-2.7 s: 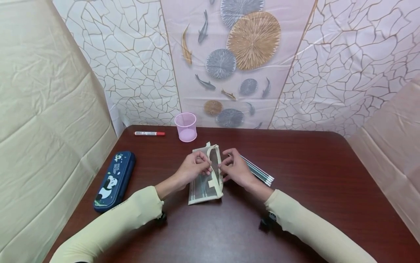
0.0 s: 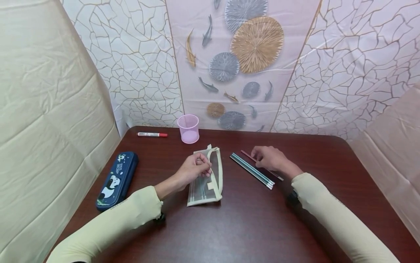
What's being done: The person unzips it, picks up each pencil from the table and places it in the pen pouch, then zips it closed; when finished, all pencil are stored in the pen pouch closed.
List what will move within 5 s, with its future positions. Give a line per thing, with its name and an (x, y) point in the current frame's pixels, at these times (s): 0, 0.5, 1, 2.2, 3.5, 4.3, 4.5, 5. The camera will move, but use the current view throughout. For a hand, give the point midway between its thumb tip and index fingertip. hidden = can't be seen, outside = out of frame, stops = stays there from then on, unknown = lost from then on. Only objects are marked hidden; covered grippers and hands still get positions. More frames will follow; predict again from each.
pink pencil: (261, 165) (257, 159) (235, 157) (221, 166) hidden hidden hidden hidden
right hand: (257, 160) (251, 150) (236, 148) (225, 164) (245, 153) (251, 157) stops

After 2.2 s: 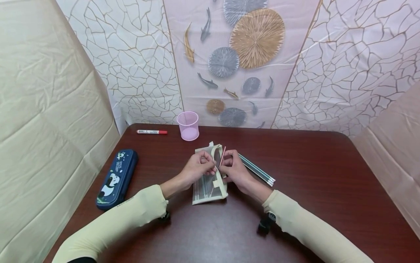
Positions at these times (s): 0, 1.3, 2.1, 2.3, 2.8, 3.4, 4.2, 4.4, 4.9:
green striped pencil: (255, 167) (255, 167) (255, 167) (255, 167) (256, 165) (257, 163) (236, 161) (229, 163) (222, 165)
right hand: (225, 161) (245, 150) (251, 154) (251, 156) (251, 156) (252, 156) (238, 147) (234, 147) (228, 154)

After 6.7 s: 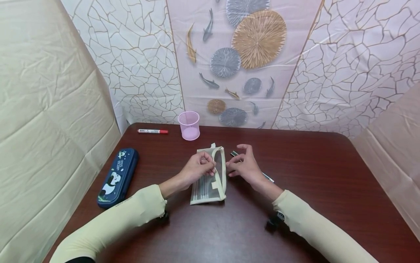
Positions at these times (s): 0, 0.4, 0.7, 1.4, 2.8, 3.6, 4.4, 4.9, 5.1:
green striped pencil: (268, 178) (268, 178) (268, 178) (255, 167) (241, 150) (222, 162) (218, 163) hidden hidden
right hand: (237, 154) (254, 149) (257, 155) (254, 161) (245, 140) (226, 161) (222, 161) (243, 154) (249, 152)

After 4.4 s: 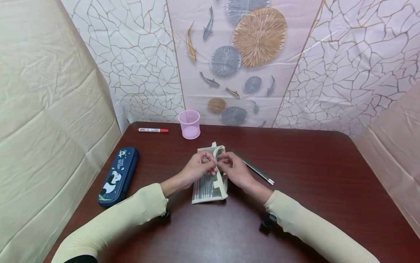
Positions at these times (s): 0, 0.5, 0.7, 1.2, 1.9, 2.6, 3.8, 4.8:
black striped pencil: (253, 167) (253, 167) (253, 167) (253, 167) (254, 167) (257, 163) (230, 160) (220, 165)
right hand: (223, 160) (243, 153) (250, 151) (256, 159) (255, 162) (256, 158) (236, 155) (224, 166)

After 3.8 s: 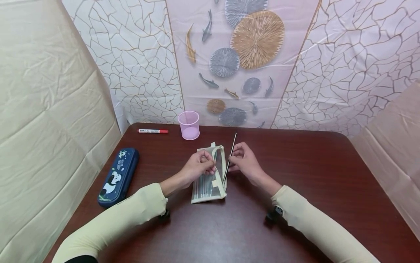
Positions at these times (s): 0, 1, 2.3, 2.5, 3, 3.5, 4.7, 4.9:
black striped pencil: (229, 160) (218, 163) hidden hidden hidden hidden hidden hidden
black striped pencil: (251, 169) (251, 169) (251, 169) (251, 169) (251, 169) (251, 168) (238, 158) (234, 159)
right hand: (235, 155) (223, 166) (242, 157) (250, 159) (252, 167) (252, 166) (241, 155) (237, 154)

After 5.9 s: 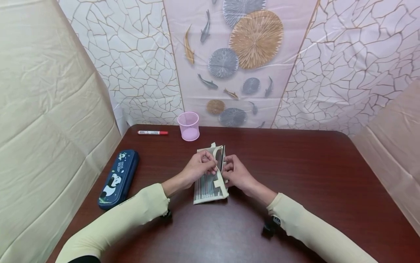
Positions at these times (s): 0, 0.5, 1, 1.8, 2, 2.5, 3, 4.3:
clear mesh zipper pouch with cream trim: (210, 178) (211, 178) (212, 178) (212, 177) (212, 176) (212, 177) (211, 173) (221, 177)
left hand: (220, 162) (221, 163) (221, 162) (220, 161) (219, 160) (220, 166) (222, 191) (216, 199)
right hand: (227, 166) (225, 168) (226, 168) (233, 192) (232, 192) (231, 193) (228, 196) (253, 167)

